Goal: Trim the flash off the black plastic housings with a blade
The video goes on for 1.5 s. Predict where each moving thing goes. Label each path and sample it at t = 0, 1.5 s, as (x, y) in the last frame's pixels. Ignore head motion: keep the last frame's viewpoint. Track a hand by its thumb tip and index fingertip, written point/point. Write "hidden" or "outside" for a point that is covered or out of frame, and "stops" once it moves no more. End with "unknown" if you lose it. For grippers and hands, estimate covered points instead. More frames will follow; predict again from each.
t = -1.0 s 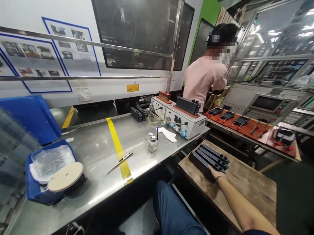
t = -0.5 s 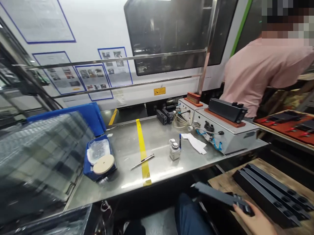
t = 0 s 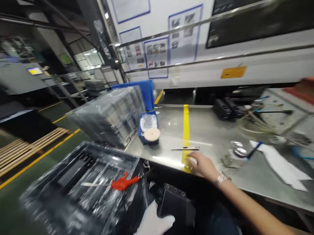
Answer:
black plastic housing: (176, 209) (157, 225)
slim metal trimming knife: (186, 149) outside
left hand: (173, 214)/(171, 201) (143, 203)/(150, 200)
right hand: (184, 161)/(185, 158) outside

